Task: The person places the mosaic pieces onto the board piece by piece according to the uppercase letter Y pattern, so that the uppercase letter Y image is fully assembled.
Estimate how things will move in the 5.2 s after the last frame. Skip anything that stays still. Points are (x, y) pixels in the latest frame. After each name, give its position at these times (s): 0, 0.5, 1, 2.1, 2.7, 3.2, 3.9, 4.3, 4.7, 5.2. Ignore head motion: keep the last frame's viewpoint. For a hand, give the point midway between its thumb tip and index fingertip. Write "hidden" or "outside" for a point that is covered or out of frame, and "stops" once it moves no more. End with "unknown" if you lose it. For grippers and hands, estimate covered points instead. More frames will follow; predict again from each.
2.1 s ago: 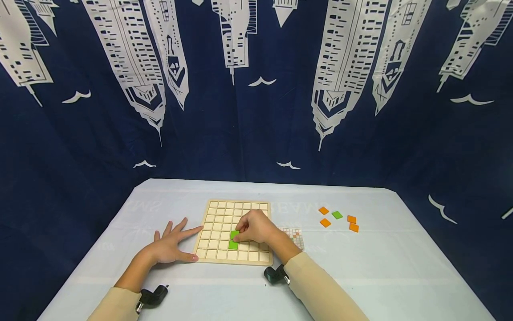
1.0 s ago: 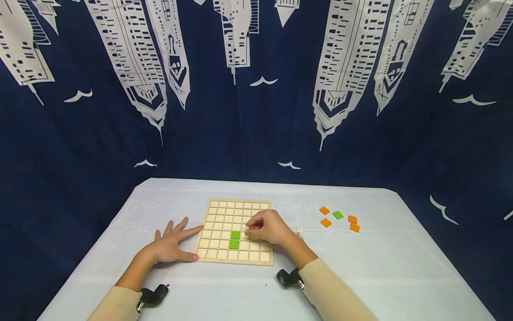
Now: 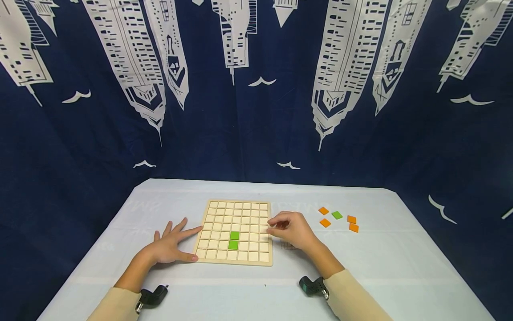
right hand: (273, 228) (290, 224) (306, 225) (340, 215) stops

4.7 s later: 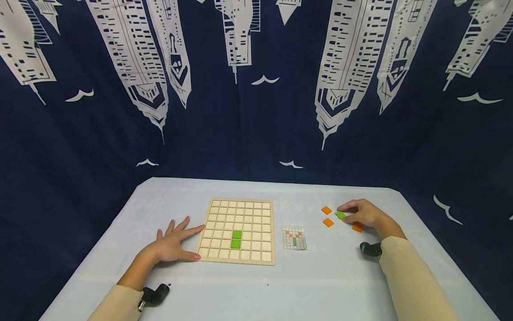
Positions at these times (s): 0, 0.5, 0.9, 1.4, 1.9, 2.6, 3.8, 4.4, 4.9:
green square mosaic tile: (340, 215) (340, 215) (340, 215) (340, 215) (337, 215) (329, 220) (313, 230) (305, 232) (298, 234)
right hand: (346, 216) (346, 217) (346, 217) (345, 217) (342, 217) (334, 222) (319, 232) (312, 235) (304, 237)

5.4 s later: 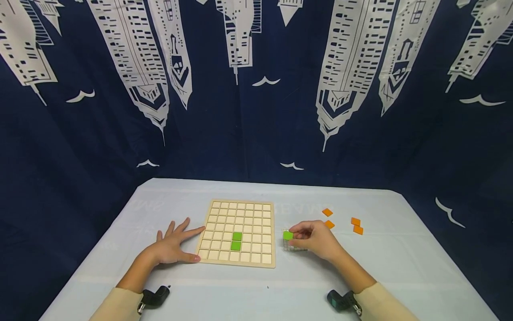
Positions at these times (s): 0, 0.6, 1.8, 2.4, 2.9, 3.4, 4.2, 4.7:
green square mosaic tile: (288, 235) (276, 234) (258, 233) (250, 231) (245, 229) (241, 227) stops
right hand: (295, 239) (283, 237) (265, 236) (256, 234) (251, 231) (247, 229) stops

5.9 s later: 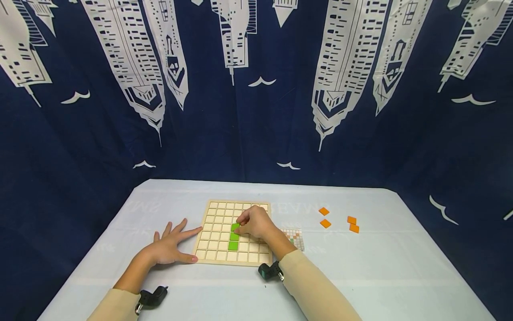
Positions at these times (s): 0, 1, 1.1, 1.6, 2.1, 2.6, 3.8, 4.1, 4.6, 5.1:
right hand: (241, 229) (253, 222) (255, 222) (268, 221) (282, 222) (298, 224) (341, 226) (348, 225) (355, 224) (358, 228)

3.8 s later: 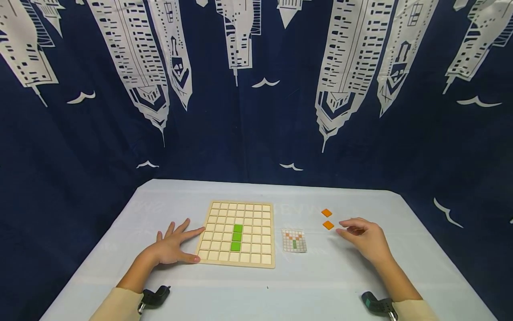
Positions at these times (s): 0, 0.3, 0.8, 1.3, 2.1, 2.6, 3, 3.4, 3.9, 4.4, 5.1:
right hand: (344, 227) (351, 227) (358, 226) (361, 230) stops

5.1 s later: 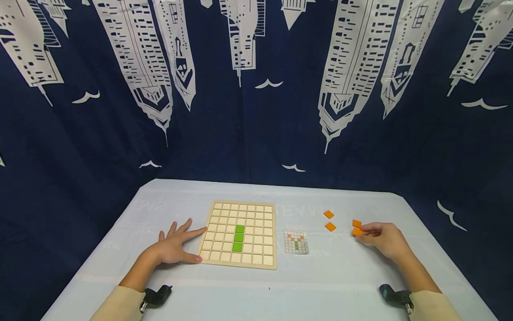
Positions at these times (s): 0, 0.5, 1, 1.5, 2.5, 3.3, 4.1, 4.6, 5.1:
orange square mosaic tile: (357, 232) (351, 233) (343, 233) (335, 233) (312, 238) (290, 236) (276, 233) (266, 229) (257, 223)
right hand: (365, 235) (358, 236) (349, 234) (341, 235) (318, 240) (296, 239) (282, 236) (273, 231) (264, 226)

